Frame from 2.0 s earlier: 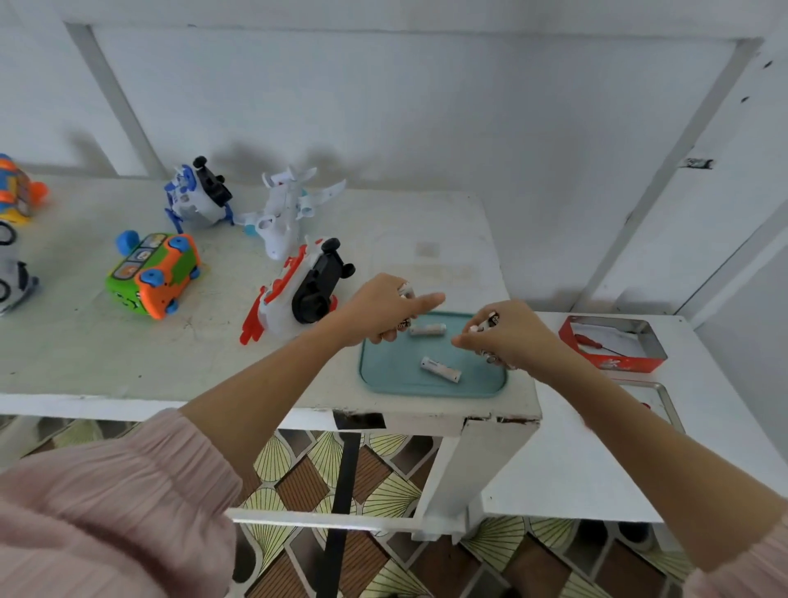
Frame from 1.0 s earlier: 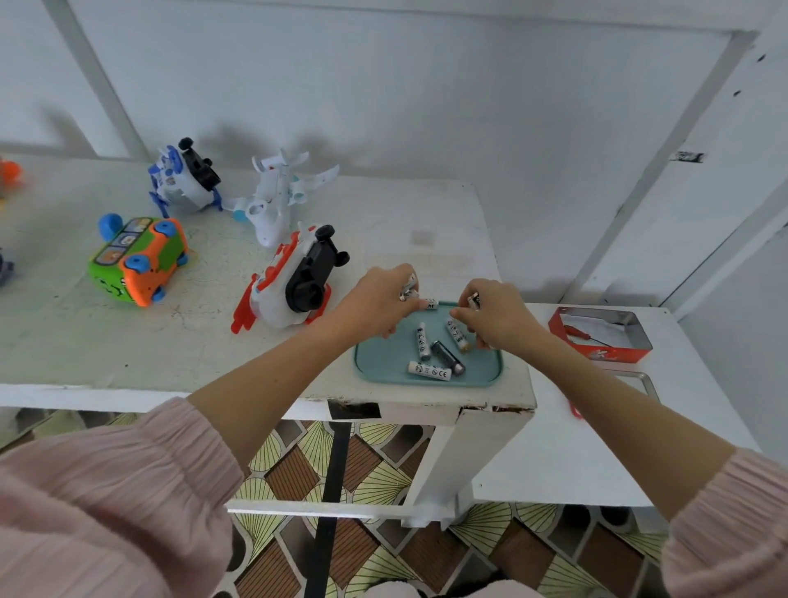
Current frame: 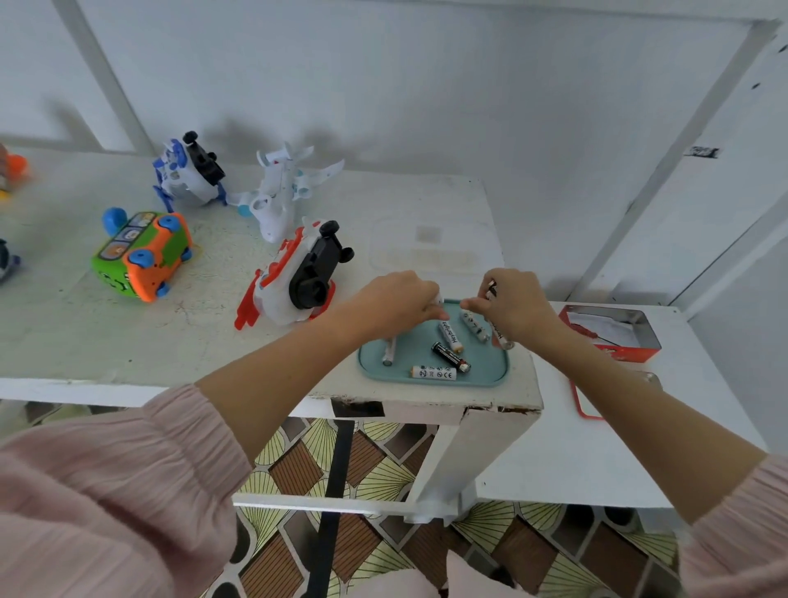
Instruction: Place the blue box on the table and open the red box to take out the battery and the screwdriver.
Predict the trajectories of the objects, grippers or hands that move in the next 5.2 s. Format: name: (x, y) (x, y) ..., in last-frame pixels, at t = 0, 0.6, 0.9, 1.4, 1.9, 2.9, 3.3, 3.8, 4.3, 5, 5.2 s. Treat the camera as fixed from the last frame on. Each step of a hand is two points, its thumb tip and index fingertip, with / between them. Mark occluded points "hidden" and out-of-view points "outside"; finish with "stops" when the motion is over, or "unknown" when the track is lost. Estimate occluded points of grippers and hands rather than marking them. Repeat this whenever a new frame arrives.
handful of AA batteries: (415, 290) (417, 303) (417, 301) (417, 298) (410, 322) stops
handful of AA batteries: (490, 292) (484, 288) (482, 302) (484, 309) (468, 329) stops
green battery: hidden hidden hidden hidden hidden (578, 340) (578, 340) (578, 340) (578, 340) (604, 330) (607, 327)
left hand: (447, 310)/(419, 305) (427, 300)/(415, 290) (434, 291)/(411, 290) (420, 311)/(427, 282) (423, 276)/(425, 280) (718, 258)/(713, 261) (692, 280)/(688, 281) (604, 300)/(603, 302) (577, 317)/(579, 319) (573, 329)/(571, 330) (591, 316)/(588, 316)
right hand: (458, 296)/(480, 298) (461, 280)/(469, 287) (475, 300)/(464, 289) (462, 310)/(469, 306) (454, 312)/(462, 302) outside (769, 303)/(759, 302) (664, 315)/(658, 314) (594, 342)/(591, 338) (607, 334)/(605, 329) (612, 327)/(609, 326)

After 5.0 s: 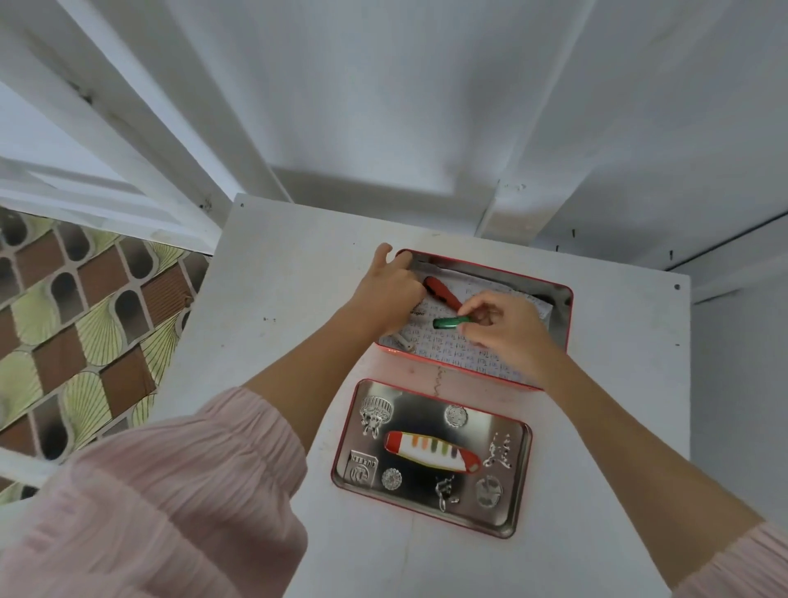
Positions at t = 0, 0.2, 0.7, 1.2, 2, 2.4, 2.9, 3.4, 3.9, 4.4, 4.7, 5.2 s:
red-handled screwdriver: (449, 298) (449, 298) (449, 298) (449, 298) (480, 271) hidden hidden hidden hidden hidden hidden hidden
green battery: (451, 322) (457, 318) hidden hidden (622, 335) hidden hidden hidden hidden hidden hidden hidden
white AA batteries: (431, 291) (437, 286) (348, 278) (388, 281) (423, 258) hidden hidden hidden hidden hidden hidden hidden
white AA battery: (401, 340) (401, 340) (402, 334) (444, 302) (585, 265) hidden hidden hidden hidden hidden hidden hidden
left hand: (413, 299)/(417, 297) (437, 286)/(433, 283) (364, 288)/(368, 266) (403, 290)/(406, 288) (445, 282)/(448, 274) unknown
right hand: (459, 331)/(456, 320) (471, 320)/(466, 315) (395, 327)/(410, 327) (442, 306)/(451, 314) (580, 266)/(557, 274) unknown

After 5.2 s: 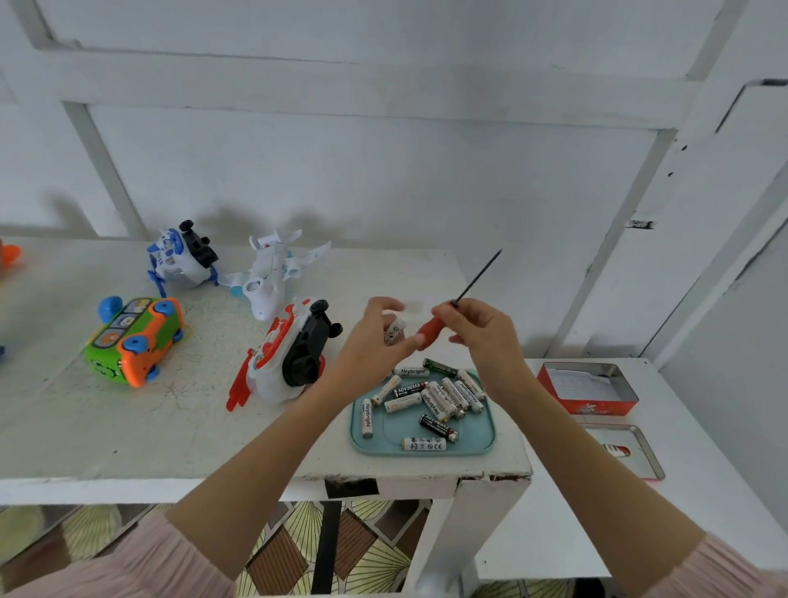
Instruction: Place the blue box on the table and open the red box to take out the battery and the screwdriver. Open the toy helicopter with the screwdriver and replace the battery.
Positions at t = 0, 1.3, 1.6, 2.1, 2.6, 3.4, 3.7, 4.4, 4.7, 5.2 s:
white and red toy helicopter: (288, 354) (301, 349) (282, 352) (253, 347) (217, 325) (261, 284) (254, 281) (219, 286) stops
red-handled screwdriver: (451, 308) (370, 325) (345, 304) (311, 300) (216, 276) (276, 257) (264, 256) (287, 267) (264, 327) (257, 315)
left hand: (418, 330)/(407, 312) (312, 371)/(295, 321) (269, 367)/(252, 316) (229, 348)/(219, 322) (182, 299)/(186, 254) (236, 288)/(218, 242) (261, 317)/(217, 258) (233, 326)/(176, 271) (236, 333)/(176, 279) (236, 329)/(174, 278)
right hand: (439, 308)/(433, 310) (356, 341)/(351, 334) (333, 321)/(328, 320) (297, 322)/(290, 315) (207, 300)/(173, 277) (255, 263)/(243, 245) (248, 263)/(240, 241) (273, 287)/(269, 289) (272, 321)/(276, 333) (255, 312)/(263, 317)

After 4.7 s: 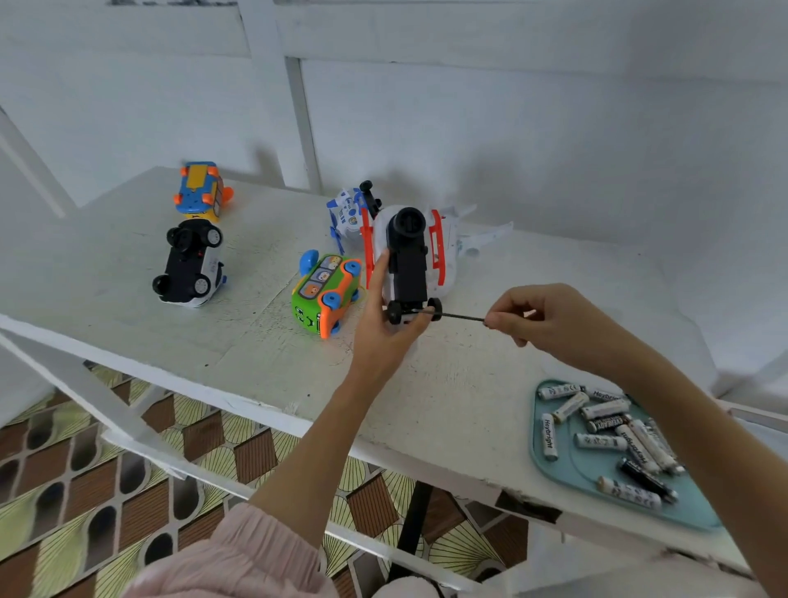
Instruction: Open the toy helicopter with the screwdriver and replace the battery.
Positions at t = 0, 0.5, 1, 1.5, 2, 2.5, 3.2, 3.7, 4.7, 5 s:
red-handled screwdriver: (486, 321) (482, 306) (477, 301) (451, 287) (466, 288) (464, 288) (456, 294) (453, 293) (485, 291) (475, 301)
left hand: (427, 310)/(389, 248) (432, 307)/(391, 247) (435, 307)/(392, 246) (437, 305)/(392, 245) (440, 309)/(399, 248) (435, 308)/(392, 247) (431, 303)/(390, 244) (419, 305)/(383, 250) (411, 310)/(386, 252) (409, 312)/(387, 251)
right hand: (486, 313)/(486, 326) (471, 300)/(474, 305) (463, 295)/(467, 298) (436, 254)/(472, 272) (448, 282)/(473, 290) (443, 279)/(474, 288) (428, 274)/(480, 294) (428, 261)/(483, 295) (483, 283)/(470, 286) (477, 293)/(464, 298)

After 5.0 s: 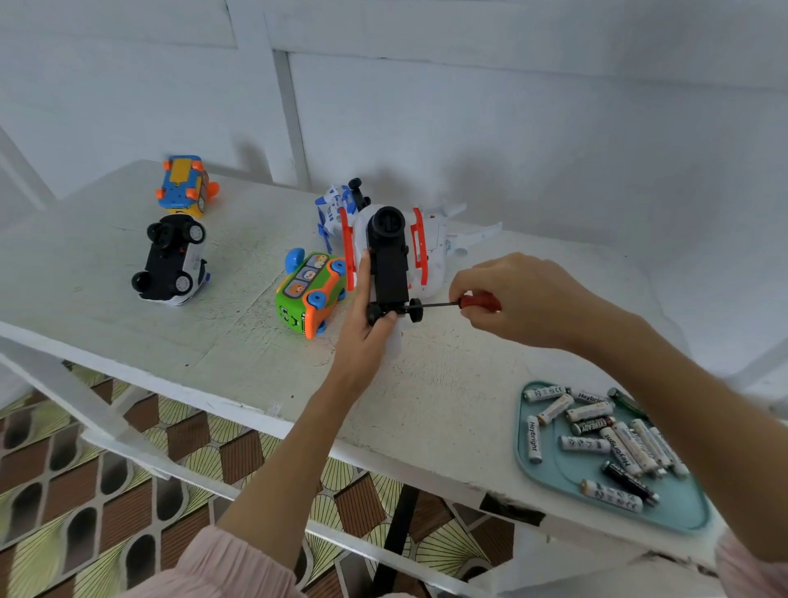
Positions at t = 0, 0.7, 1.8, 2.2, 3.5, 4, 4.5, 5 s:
white and red toy helicopter: (388, 260) (375, 256) (378, 256) (385, 256) (554, 218) (599, 216) (620, 221) (632, 218)
red-handled screwdriver: (461, 302) (439, 327) (447, 296) (447, 289) (609, 306) (639, 319) (654, 321) (684, 319)
left hand: (394, 313)/(372, 251) (393, 302)/(361, 245) (392, 291)/(369, 243) (397, 294)/(377, 246) (539, 259)/(559, 203) (590, 262)/(609, 199) (609, 259)/(635, 201) (612, 256)/(643, 202)
right hand: (462, 295)/(449, 299) (451, 339)/(445, 342) (458, 316)/(450, 304) (459, 303)/(450, 302) (619, 317)/(606, 311) (648, 328)/(636, 325) (667, 337)/(646, 336) (690, 327)/(672, 321)

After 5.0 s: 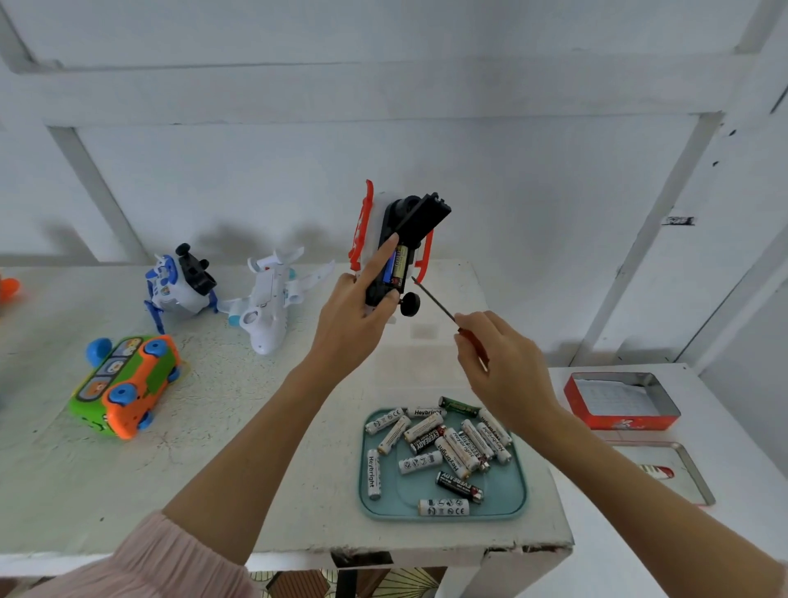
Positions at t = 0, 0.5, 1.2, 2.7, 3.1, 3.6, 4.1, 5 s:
white and red toy helicopter: (394, 247) (399, 250) (413, 273) (425, 278) (431, 275) (415, 249) (411, 247) (418, 265)
red-handled screwdriver: (458, 324) (469, 268) (486, 296) (495, 288) (493, 304) (466, 317) (460, 318) (490, 299)
left hand: (393, 281)/(393, 232) (390, 293)/(401, 243) (399, 302)/(427, 263) (404, 306)/(435, 269) (410, 302)/(441, 266) (406, 286)/(417, 241) (406, 279)/(413, 233) (401, 292)/(422, 249)
right hand: (460, 331)/(453, 328) (477, 269)/(470, 267) (479, 300)/(494, 295) (492, 285)/(506, 287) (488, 300)/(501, 303) (462, 319)/(475, 322) (462, 318)/(471, 332) (489, 302)/(501, 309)

